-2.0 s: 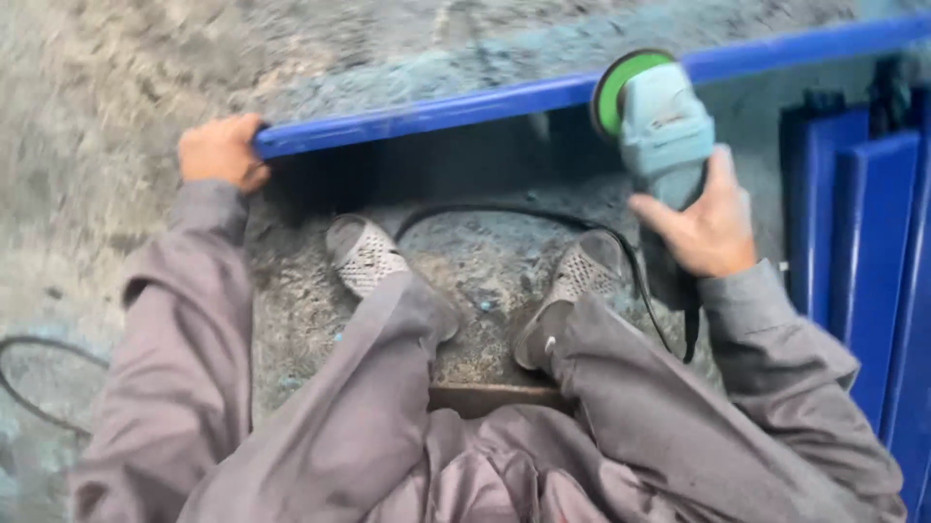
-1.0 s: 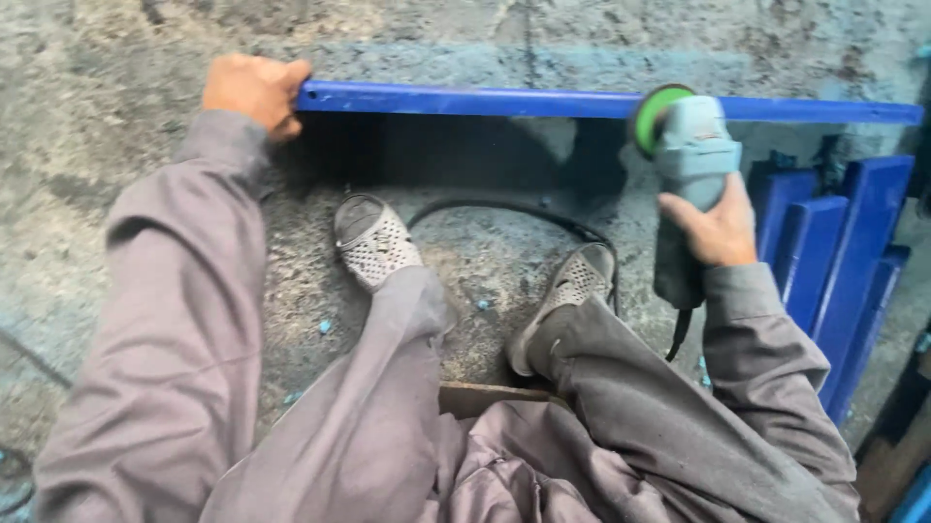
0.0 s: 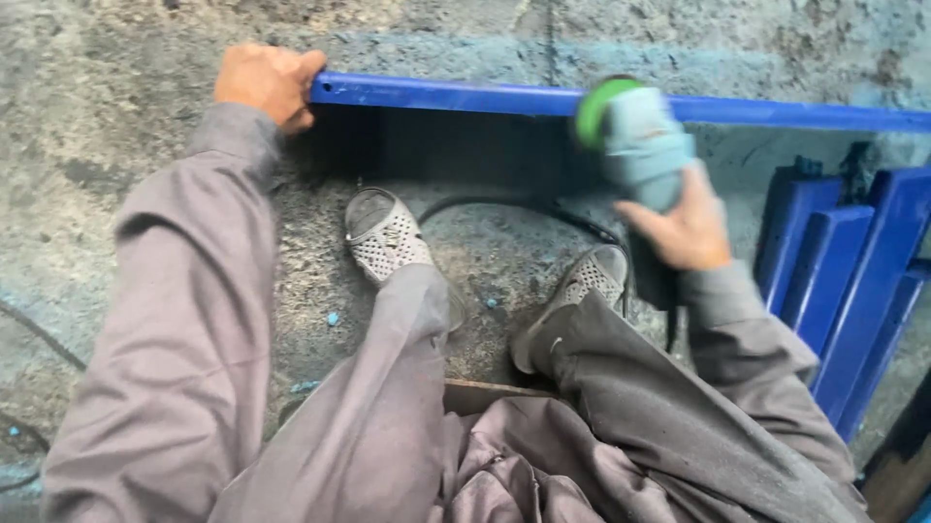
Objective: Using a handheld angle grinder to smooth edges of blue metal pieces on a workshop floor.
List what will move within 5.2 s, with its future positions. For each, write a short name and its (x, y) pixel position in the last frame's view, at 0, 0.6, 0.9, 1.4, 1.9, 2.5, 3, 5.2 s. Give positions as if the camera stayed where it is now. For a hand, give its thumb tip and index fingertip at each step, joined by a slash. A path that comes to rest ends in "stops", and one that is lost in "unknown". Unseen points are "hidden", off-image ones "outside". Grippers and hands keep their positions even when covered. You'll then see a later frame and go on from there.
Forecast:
light blue angle grinder with green disc: (646, 163) (714, 164) (573, 156) (452, 162) (428, 151) (410, 136) (543, 169) outside
long blue plank: (640, 106) (637, 102) (650, 120) (583, 145) (576, 148) (581, 140) (601, 140) hidden
left hand: (311, 112)/(303, 78) (306, 99)/(307, 70) (336, 96)/(335, 73) (321, 108)/(329, 75) (327, 114)/(326, 73) (322, 107)/(324, 64) (317, 104)/(320, 61) unknown
right hand: (622, 202)/(665, 159) (684, 189)/(734, 157) (559, 200)/(601, 150) (452, 218)/(477, 143) (431, 213)/(449, 122) (412, 197)/(438, 113) (525, 214)/(557, 150) outside

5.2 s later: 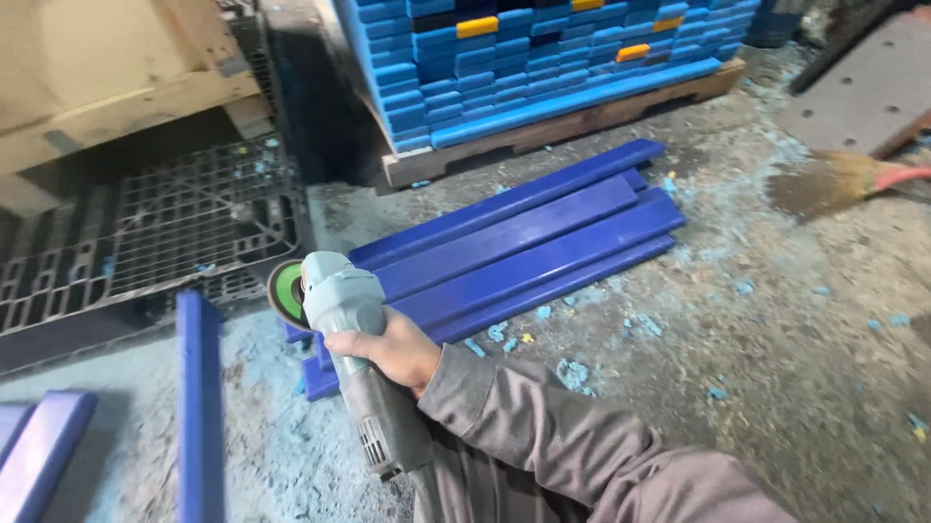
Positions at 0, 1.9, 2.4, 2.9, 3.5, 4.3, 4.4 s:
light blue angle grinder with green disc: (356, 341) hidden (368, 414) (307, 472) outside outside outside

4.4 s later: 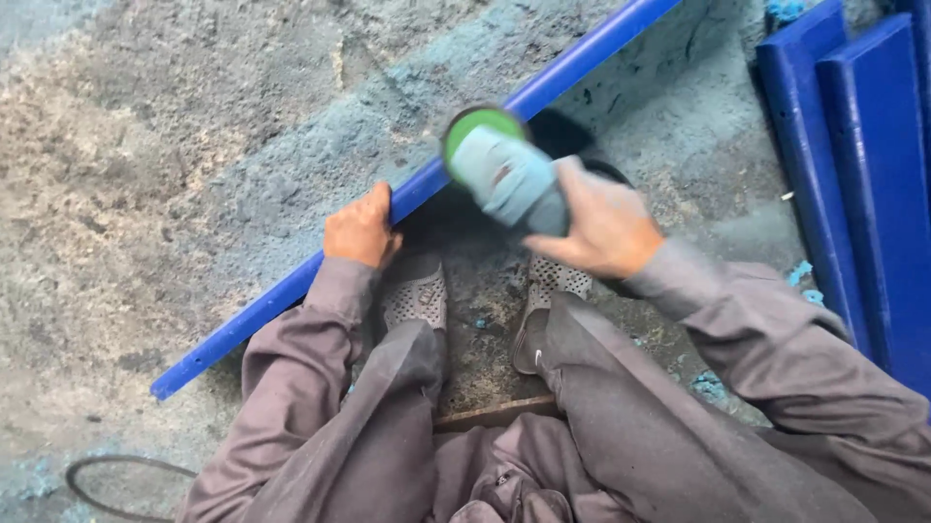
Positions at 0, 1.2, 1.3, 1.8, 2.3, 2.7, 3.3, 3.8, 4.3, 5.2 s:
light blue angle grinder with green disc: (516, 186) (886, 62) (895, 48) (723, 41) (917, 10) (922, 83) (613, 110) (311, 288) (304, 302) (379, 256)
long blue plank: (419, 186) (434, 181) (435, 181) (432, 176) (438, 172) (499, 74) (483, 86) (417, 165) (385, 195) (416, 159)
left hand: (395, 232)/(382, 204) (408, 233)/(399, 195) (409, 233)/(399, 198) (410, 227)/(397, 192) (410, 223)/(399, 192) (499, 94)/(484, 72) (253, 270)/(245, 248) (272, 289)/(263, 255) (287, 263)/(267, 252) (265, 285)/(252, 259)
right hand: (525, 245)/(553, 177) (855, 9)/outside outside (706, 102)/(752, 31) (893, 1)/outside (881, 101)/outside (596, 155)/(636, 101) (330, 324)/(327, 265) (316, 340)/(313, 282) (388, 299)/(407, 242)

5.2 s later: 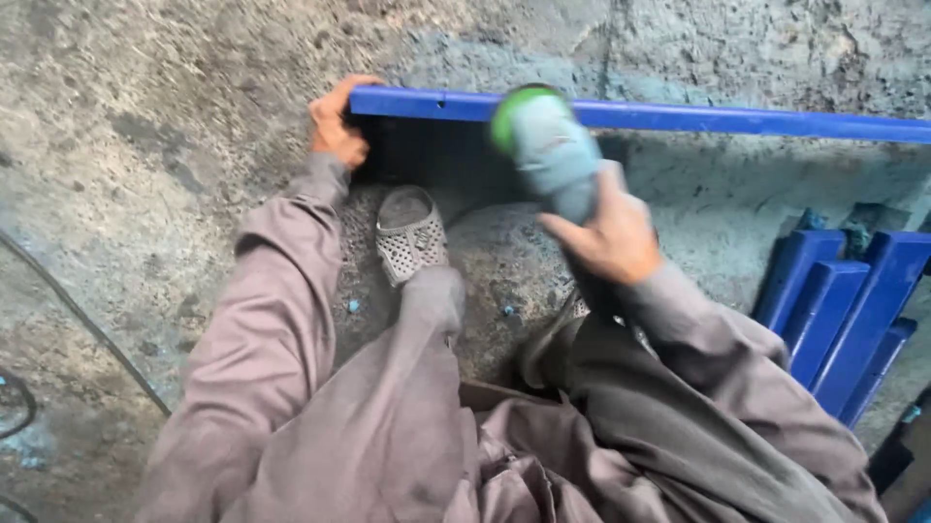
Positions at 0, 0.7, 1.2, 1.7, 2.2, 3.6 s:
light blue angle grinder with green disc: (561, 174) (679, 161) (641, 131) (905, 165) (665, 111) (826, 403)
long blue plank: (640, 116) (656, 100) (667, 104) (593, 93) (581, 69) (761, 29)
left hand: (362, 126)/(382, 89) (380, 108)/(393, 79) (386, 91)/(395, 58) (376, 76)/(377, 44) (375, 54)/(377, 31) (731, 91)/(792, 0)
right hand: (544, 219)/(594, 179) (644, 196)/(700, 162) (619, 174)/(672, 134) (872, 164)/(923, 160) (642, 168)/(693, 129) (836, 410)/(809, 385)

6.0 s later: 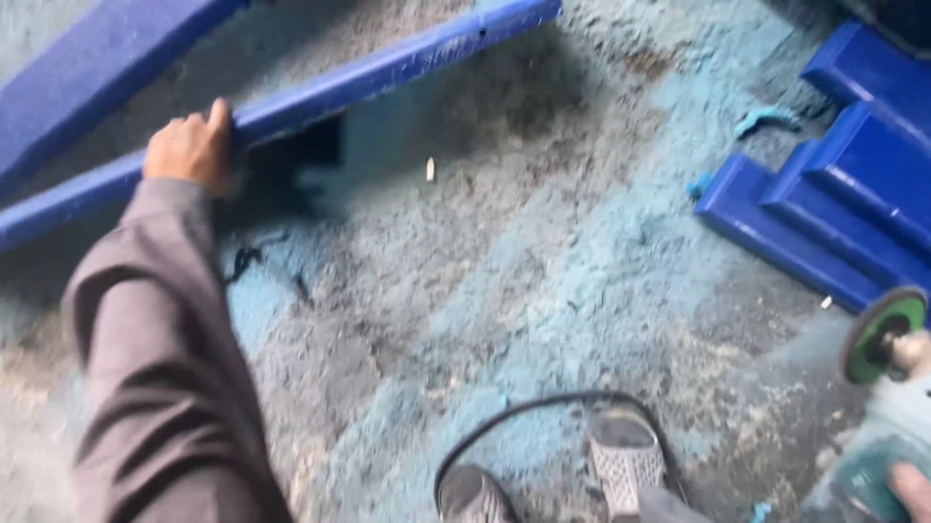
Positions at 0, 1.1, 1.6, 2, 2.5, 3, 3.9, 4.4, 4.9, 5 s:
light blue angle grinder with green disc: (890, 429) (801, 498) (750, 490) outside (717, 522) (738, 464) (472, 446) (761, 243) (485, 390) (572, 318)
long blue plank: (269, 119) (427, 461) outside outside outside outside (396, 466) (383, 481) (379, 475) (381, 491)
left hand: (236, 175)/(222, 130) (378, 497)/(353, 460) outside outside outside outside/(374, 518) (402, 439)/(381, 421) (398, 445)/(384, 429) stops
right hand: outside/(903, 432) outside/(758, 465) outside/(700, 442) outside/(654, 474) outside/(654, 475) (743, 502)/(696, 428) (502, 495)/(511, 430) (716, 247)/(765, 190) (515, 444)/(521, 368) (581, 376)/(605, 299)

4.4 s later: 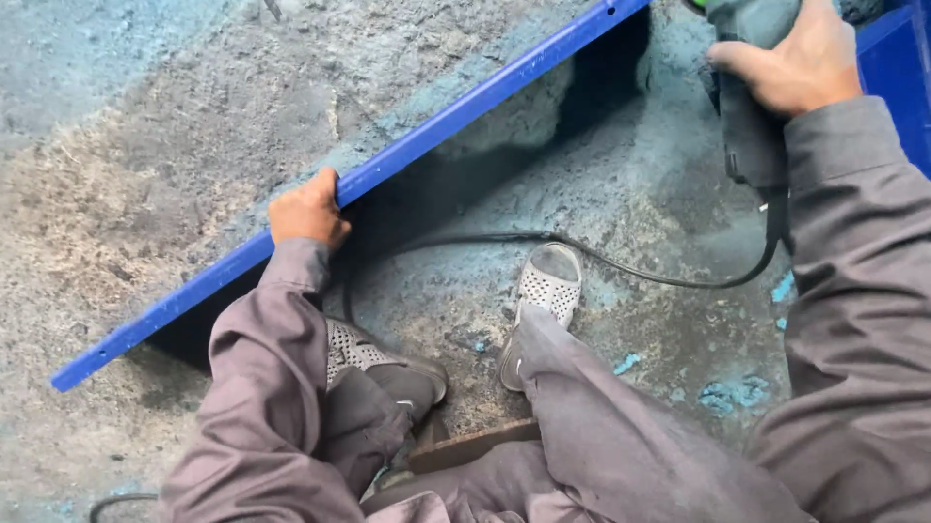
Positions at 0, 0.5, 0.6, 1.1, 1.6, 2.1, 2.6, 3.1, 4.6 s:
light blue angle grinder with green disc: (754, 65) (474, 140) (578, 93) (517, 116) (809, 77) (811, 80) (749, 67) (597, 129) (369, 282)
long blue plank: (356, 183) (357, 175) (358, 190) (366, 176) (368, 176) (376, 177) (420, 113) (387, 172) (413, 195)
left hand: (339, 217)/(330, 193) (340, 219)/(332, 196) (343, 219)/(332, 196) (351, 219)/(336, 190) (349, 218)/(337, 193) (359, 213)/(347, 189) (259, 269)/(247, 216) (195, 344)/(190, 328) (299, 285)/(269, 274)
right hand: (720, 58)/(777, 17) (486, 198)/(515, 129) (566, 152)/(612, 84) (522, 184)/(562, 113) (762, 33)/outside (757, 48)/outside (697, 128)/(811, 14) (569, 176)/(622, 110) (369, 313)/(379, 265)

